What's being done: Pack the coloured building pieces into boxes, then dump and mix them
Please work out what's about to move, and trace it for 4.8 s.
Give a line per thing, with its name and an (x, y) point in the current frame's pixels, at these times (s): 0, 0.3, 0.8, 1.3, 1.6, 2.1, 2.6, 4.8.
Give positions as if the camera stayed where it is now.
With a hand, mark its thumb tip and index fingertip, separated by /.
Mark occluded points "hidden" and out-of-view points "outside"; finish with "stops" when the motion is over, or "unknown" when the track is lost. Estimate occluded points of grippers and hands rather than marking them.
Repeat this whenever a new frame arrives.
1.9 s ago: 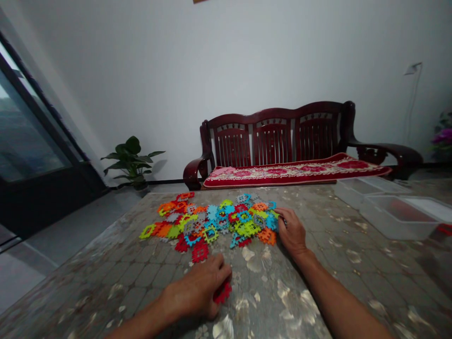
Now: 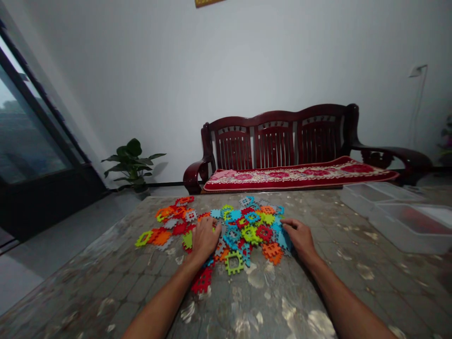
pile of coloured building pieces: (226, 235) (233, 237) (239, 236) (240, 238) (240, 238) (232, 244) (233, 247) (239, 246)
left hand: (217, 224)/(216, 226) (233, 218)/(237, 222) (253, 199)/(249, 196) (269, 208)/(265, 202) (282, 214)/(281, 212) (228, 206)/(227, 207) (232, 211)/(234, 214) (201, 213)/(197, 210)
right hand: (286, 225)/(281, 222) (299, 220)/(295, 217) (296, 219)/(290, 217) (295, 219)/(289, 217) (301, 216)/(295, 214) stops

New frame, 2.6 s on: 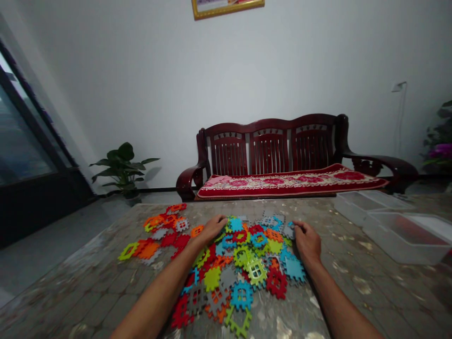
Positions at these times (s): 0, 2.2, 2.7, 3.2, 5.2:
pile of coloured building pieces: (226, 259) (233, 257) (232, 262) (233, 264) (235, 267)
left hand: (226, 220)/(228, 222) (193, 222)/(189, 219) (155, 224)/(158, 219) (180, 224)/(184, 224) (203, 221)/(204, 220)

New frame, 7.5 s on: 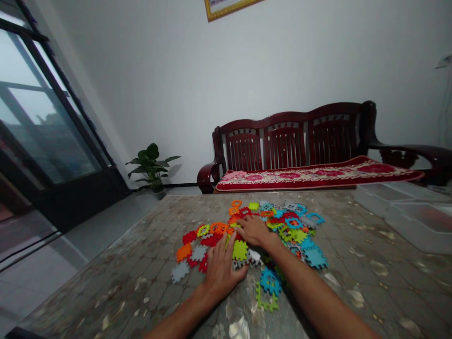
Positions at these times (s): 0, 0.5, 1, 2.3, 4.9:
pile of coloured building pieces: (258, 243) (261, 238) (261, 236) (267, 239) (263, 243)
left hand: (240, 266)/(235, 236) (242, 238)/(240, 213) (271, 223)/(274, 203) (215, 242)/(211, 223) (230, 250)/(225, 225)
right hand: (235, 227)/(237, 227) (242, 209)/(238, 219) (281, 197)/(277, 202) (234, 220)/(233, 218) unknown

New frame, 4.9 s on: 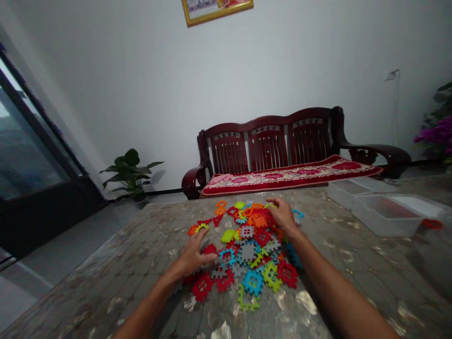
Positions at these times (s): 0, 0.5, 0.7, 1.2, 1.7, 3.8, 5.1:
pile of coloured building pieces: (247, 245) (253, 241) (253, 240) (253, 237) (253, 237) (257, 243) (259, 245)
left hand: (214, 255)/(209, 230) (208, 289)/(201, 253) (215, 272)/(208, 245) (223, 258)/(211, 232) (241, 236)/(234, 217) unknown

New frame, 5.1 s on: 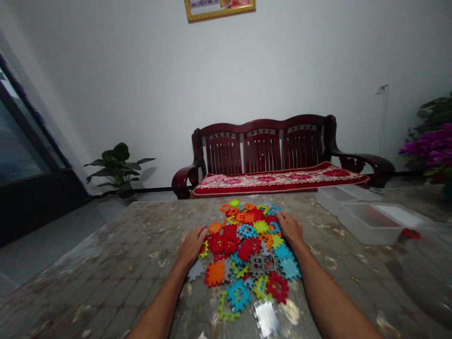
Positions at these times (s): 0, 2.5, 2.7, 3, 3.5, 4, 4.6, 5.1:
left hand: (203, 231)/(207, 228) (251, 248)/(239, 222) (250, 249)/(240, 222) (245, 232)/(240, 213) (226, 210)/(226, 209) (225, 208)/(226, 216) (234, 214)/(233, 217) (229, 207)/(231, 210)
right hand: (278, 213)/(275, 216) (260, 218)/(262, 222) (258, 220)/(258, 221) (250, 222)/(249, 216) (255, 212)/(253, 202) (246, 222)/(241, 214) (250, 217)/(249, 217) (245, 224)/(247, 230)

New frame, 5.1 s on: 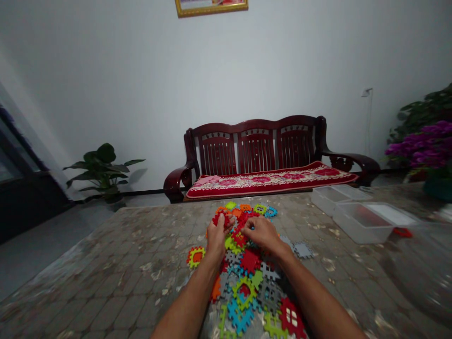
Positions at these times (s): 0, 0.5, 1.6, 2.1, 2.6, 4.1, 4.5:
pile of coloured building pieces: (246, 262) (249, 261) (248, 254) (249, 254) (247, 259) (243, 247) (244, 246)
left hand: (227, 212)/(229, 214) (220, 295)/(212, 250) (262, 319)/(250, 260) (269, 289)/(258, 249) (231, 237)/(236, 217) (223, 323)/(222, 272) (240, 317)/(234, 265)

